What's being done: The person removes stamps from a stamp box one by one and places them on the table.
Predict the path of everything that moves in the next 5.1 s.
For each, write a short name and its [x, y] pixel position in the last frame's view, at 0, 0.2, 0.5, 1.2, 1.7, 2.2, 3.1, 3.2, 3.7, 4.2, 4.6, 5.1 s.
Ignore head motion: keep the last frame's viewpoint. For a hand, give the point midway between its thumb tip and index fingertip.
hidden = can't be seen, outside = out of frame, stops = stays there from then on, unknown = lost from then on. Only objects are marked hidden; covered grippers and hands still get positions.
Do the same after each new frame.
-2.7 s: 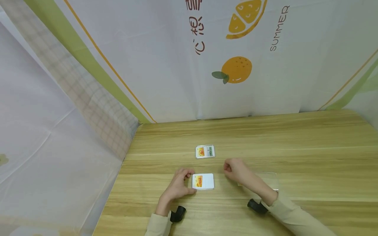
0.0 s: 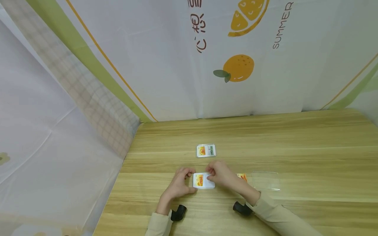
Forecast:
right hand: [205, 177] [204, 177] [201, 177] [198, 179] [197, 179] [198, 178] [200, 177] [200, 177] [201, 178] [200, 178] [199, 175] [201, 174]

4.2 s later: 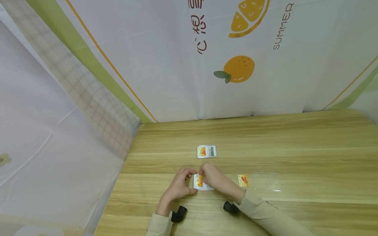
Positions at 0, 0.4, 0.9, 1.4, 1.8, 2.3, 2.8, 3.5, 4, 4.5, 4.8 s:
yellow and orange stamp: [200, 180] [200, 180] [201, 178] [205, 177] [208, 177] [212, 177] [216, 177] [220, 178] [224, 179] [225, 180] [227, 181]
right hand: [201, 179] [200, 176] [202, 174] [204, 172] [207, 171] [211, 171] [214, 172] [218, 173] [222, 173] [224, 175] [226, 176]

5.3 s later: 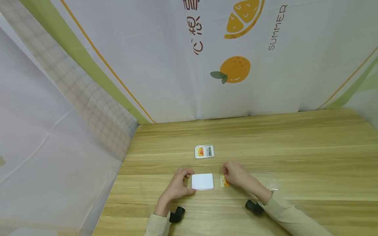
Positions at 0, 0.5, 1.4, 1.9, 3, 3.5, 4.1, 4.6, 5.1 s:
left hand: [191, 184] [192, 184] [208, 174] [220, 171] [250, 175] [255, 178] stops
right hand: [225, 176] [223, 173] [231, 170] [240, 171] [262, 174] [268, 177] stops

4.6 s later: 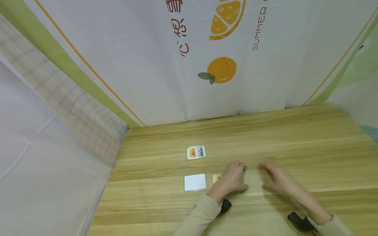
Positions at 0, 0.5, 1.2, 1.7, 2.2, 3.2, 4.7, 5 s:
clear plastic stamp box lid: [253, 178] [253, 176] [254, 167] [249, 165] [240, 164] [222, 164] [199, 172] [196, 175]
left hand: [244, 177] [245, 176] [243, 167] [236, 166] [228, 166] [210, 167] [189, 175] [185, 178]
right hand: [259, 176] [259, 176] [259, 168] [253, 165] [245, 164] [226, 164] [203, 170] [199, 174]

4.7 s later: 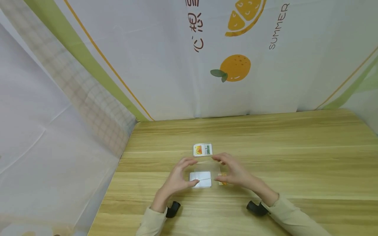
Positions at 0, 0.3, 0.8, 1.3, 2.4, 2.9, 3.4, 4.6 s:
clear plastic stamp box lid: [206, 170] [203, 173] [200, 176] stops
left hand: [195, 172] [191, 175] [188, 178] [189, 180] [189, 180] [189, 180] [190, 173] [190, 152]
right hand: [211, 169] [206, 172] [203, 176] [203, 178] [202, 179] [202, 180] [204, 173] [205, 154]

